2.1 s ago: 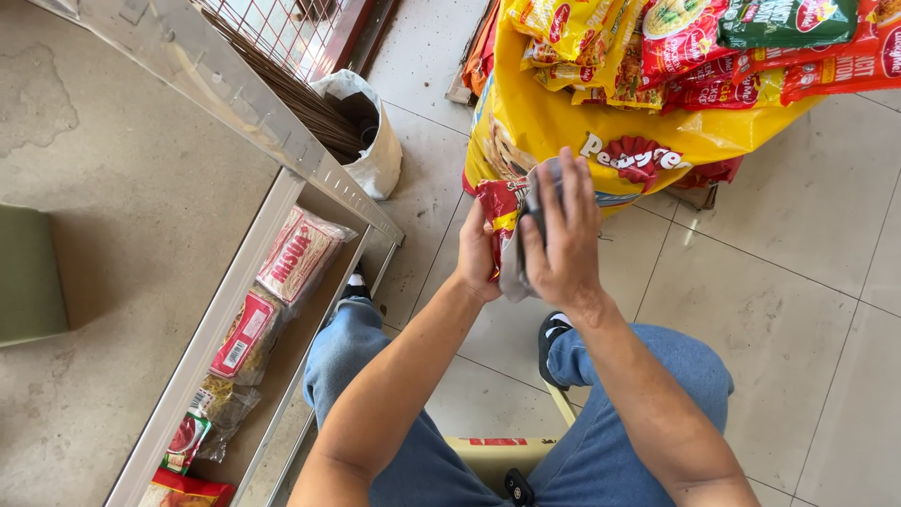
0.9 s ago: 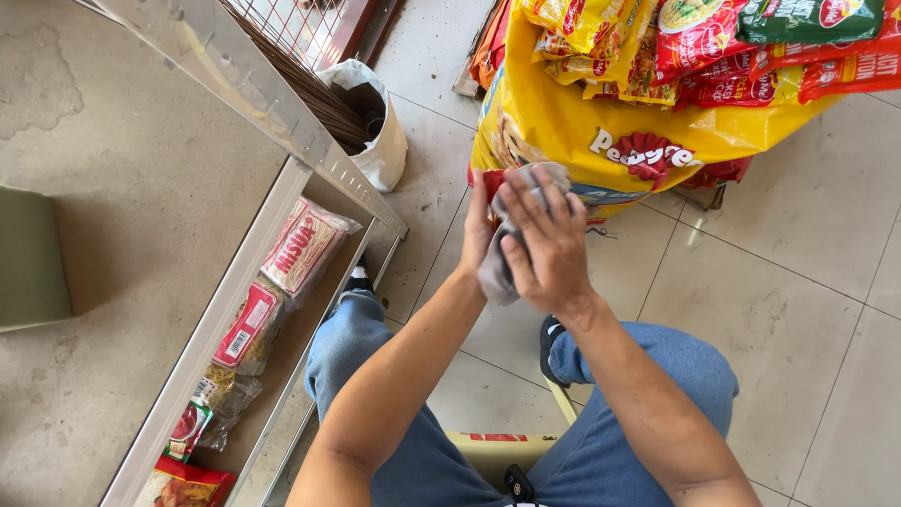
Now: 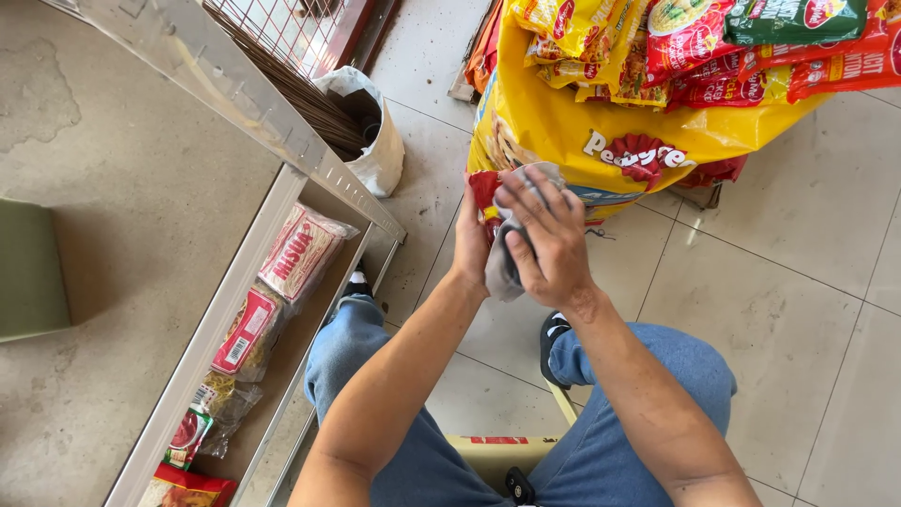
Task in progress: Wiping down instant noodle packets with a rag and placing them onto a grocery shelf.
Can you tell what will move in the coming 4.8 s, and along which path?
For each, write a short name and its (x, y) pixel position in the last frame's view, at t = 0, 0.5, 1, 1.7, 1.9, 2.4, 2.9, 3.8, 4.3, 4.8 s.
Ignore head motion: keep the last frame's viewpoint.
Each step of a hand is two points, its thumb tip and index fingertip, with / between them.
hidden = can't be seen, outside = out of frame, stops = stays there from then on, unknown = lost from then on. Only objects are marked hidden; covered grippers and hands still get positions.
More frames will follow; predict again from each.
grey and white rag: (518, 228) (521, 227) (525, 231) (545, 229) (558, 222) (599, 265) (602, 248) (578, 252) (556, 250) (548, 230)
red pancit canton noodle packet: (489, 200) (493, 206) (502, 206) (514, 225) (528, 234) (548, 200) (557, 209) outside hidden outside
left hand: (459, 174)/(516, 183) (480, 179)/(520, 193) (481, 176)/(522, 188) (489, 178)/(536, 194) (524, 185)/(532, 204) (528, 200)/(505, 185) (528, 211)/(527, 203) (342, 80)/outside unknown
right hand: (510, 230)/(495, 186) (513, 229)/(506, 177) (527, 219)/(523, 166) (555, 196)/(553, 155) (571, 181)/(544, 188) (596, 186)/(585, 187) (595, 186)/(600, 191) (577, 219)/(580, 226) (553, 223)/(566, 207) (549, 210)/(562, 194)

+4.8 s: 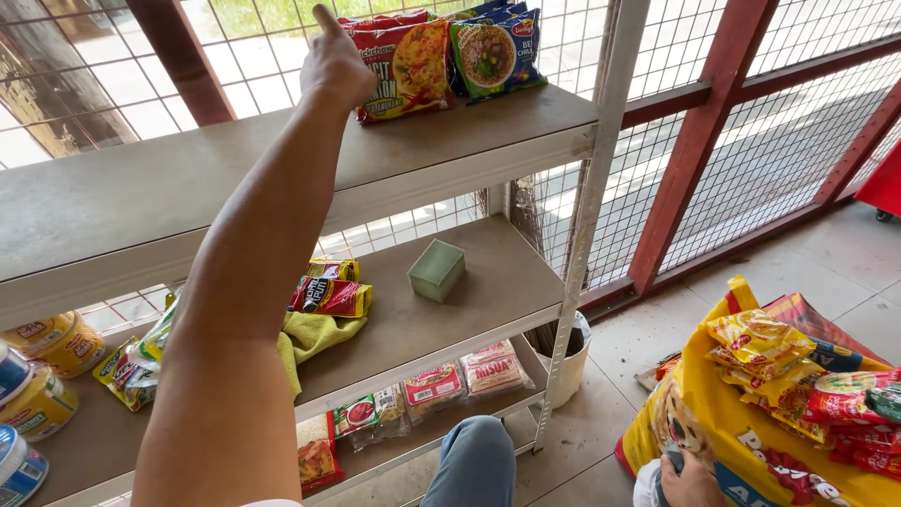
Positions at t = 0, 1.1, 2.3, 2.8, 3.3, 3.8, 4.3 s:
grey and white rag: (656, 479) (690, 459) (684, 453) (696, 453) (710, 459) (711, 466) (688, 487)
yellow instant noodle packet: (760, 341) (760, 341) (760, 341) (783, 303) (791, 306) (748, 397) (709, 392)
left hand: (345, 82)/(333, 23) (628, 298)/(637, 261) (800, 375)/(806, 319) (704, 322)/(698, 293) (698, 319)/(698, 305) (661, 386)/(676, 380) (646, 389)/(647, 369)
right hand: (664, 458)/(681, 454) (696, 469)/(687, 481) (702, 469)/(688, 482) (713, 455)/(696, 467) (722, 448)/(702, 458) (734, 432)/(709, 439) (693, 448)/(693, 440)

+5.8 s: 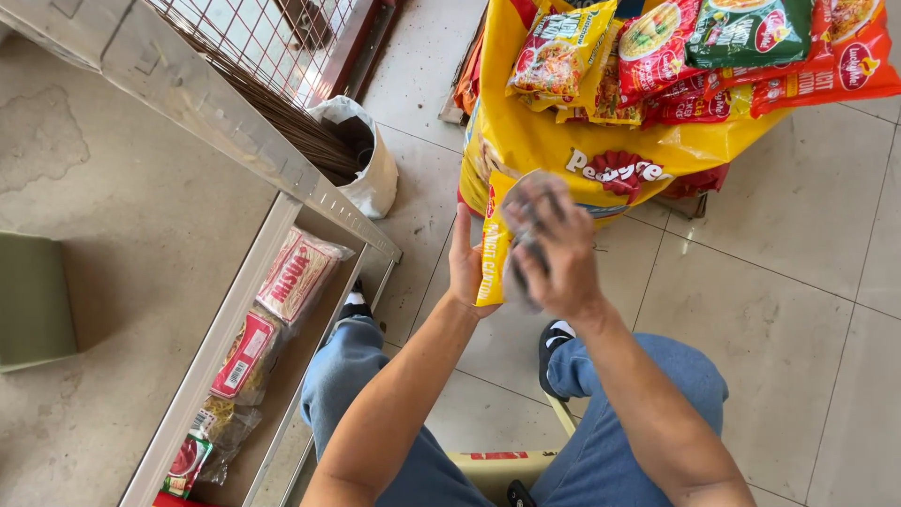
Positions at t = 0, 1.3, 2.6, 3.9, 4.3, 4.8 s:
grey and white rag: (532, 232) (531, 231) (507, 238) (506, 244) (555, 236) (509, 233)
yellow instant noodle packet: (497, 239) (486, 244) (476, 277) hidden (512, 231) (480, 213)
left hand: (453, 208)/(522, 211) (446, 205)/(521, 208) (458, 200)/(527, 207) (452, 194)/(530, 193) (463, 187)/(526, 195) (457, 182)/(505, 180)
right hand: (515, 250)/(504, 207) (512, 257)/(506, 218) (482, 281)/(486, 227) (474, 282)/(485, 215) (562, 190)/(559, 183) (478, 284)/(508, 201)

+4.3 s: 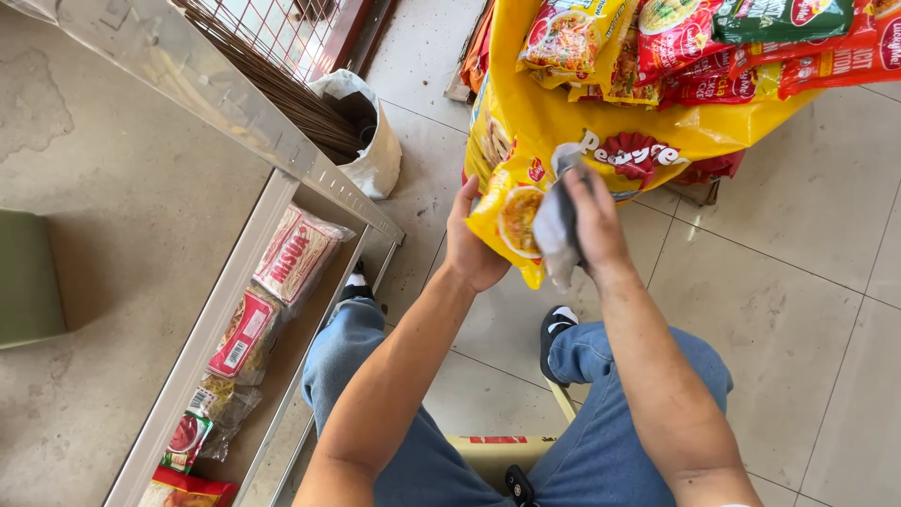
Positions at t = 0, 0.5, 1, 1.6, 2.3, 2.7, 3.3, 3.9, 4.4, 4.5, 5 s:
grey and white rag: (559, 218) (510, 216) (529, 217) (505, 235) (539, 212) (535, 212) (548, 203) (539, 209) (551, 201) (520, 223) (523, 223)
yellow instant noodle packet: (514, 214) (480, 196) (499, 195) (535, 171) (507, 207) (501, 210) (511, 213) (506, 214) (504, 210) (499, 196) (499, 196)
left hand: (463, 168)/(529, 176) (456, 163)/(507, 160) (480, 180)/(506, 183) (490, 174)/(521, 181) (475, 170)/(529, 178) (472, 178)/(515, 189) (466, 170)/(525, 177) (470, 168)/(527, 174) (455, 165)/(520, 170) stops
right hand: (567, 171)/(564, 163) (478, 270)/(510, 183) (518, 243)/(514, 180) (480, 284)/(471, 224) (525, 223)/(528, 165) (514, 237)/(517, 180) (538, 212)/(542, 155) (524, 219)/(527, 163) (527, 217)/(532, 162) (490, 256)/(486, 203) (498, 258)/(493, 203)

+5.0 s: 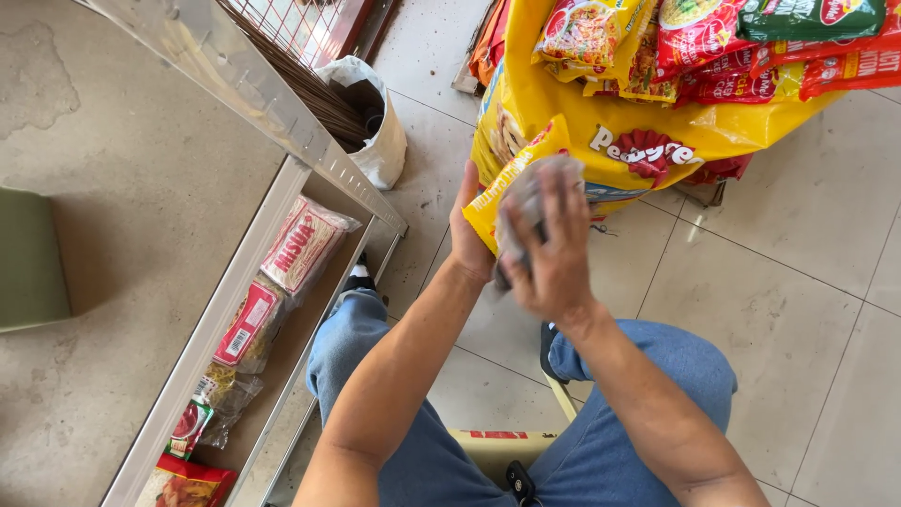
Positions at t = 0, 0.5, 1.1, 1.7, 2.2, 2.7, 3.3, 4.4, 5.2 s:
grey and white rag: (532, 218) (537, 210) (515, 226) (524, 220) (512, 223) (503, 231) (546, 246) (604, 229) (579, 208)
yellow instant noodle packet: (507, 190) (505, 192) (532, 167) (523, 171) (528, 165) (508, 171) (529, 185) (543, 204) (518, 201)
left hand: (459, 156)/(529, 165) (454, 152)/(525, 158) (475, 153)/(539, 168) (466, 154)/(532, 166) (473, 155)/(530, 169) (479, 167)/(510, 151) (546, 191)/(488, 155) (526, 192)/(512, 186) (498, 176)/(542, 188)
right hand: (506, 254)/(502, 197) (518, 241)/(513, 182) (487, 277)/(475, 220) (491, 259)/(483, 205) (481, 269)/(479, 210) (488, 249)/(506, 189) (556, 184)/(553, 205) (605, 170)/(605, 192) (564, 245)/(560, 189)

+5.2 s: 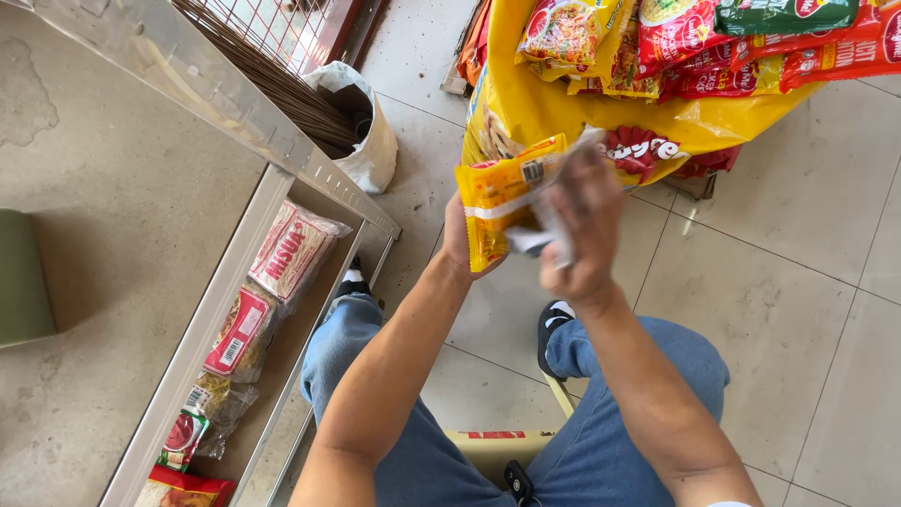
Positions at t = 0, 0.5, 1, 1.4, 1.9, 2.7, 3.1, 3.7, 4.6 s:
grey and white rag: (563, 204) (532, 204) (518, 223) (526, 208) (541, 204) (506, 207) (501, 224) (507, 213) (509, 215)
yellow instant noodle packet: (507, 200) (487, 214) (506, 171) (487, 220) (495, 218) (463, 175) (543, 156) (464, 197) (468, 181)
left hand: (485, 175)/(530, 186) (453, 191)/(499, 199) (410, 226)/(455, 231) (460, 178)/(513, 183) (461, 175)/(517, 178) (441, 163)/(497, 167) (453, 167)/(506, 169) (460, 166)/(509, 167) (442, 170)/(499, 168)
right hand: (550, 242)/(543, 187) (495, 252)/(494, 185) (473, 256)/(483, 195) (517, 210)/(525, 153) (521, 205)/(542, 140) (469, 254)/(489, 184) (464, 264)/(476, 197) (487, 243)/(508, 178) (477, 253)/(488, 191)

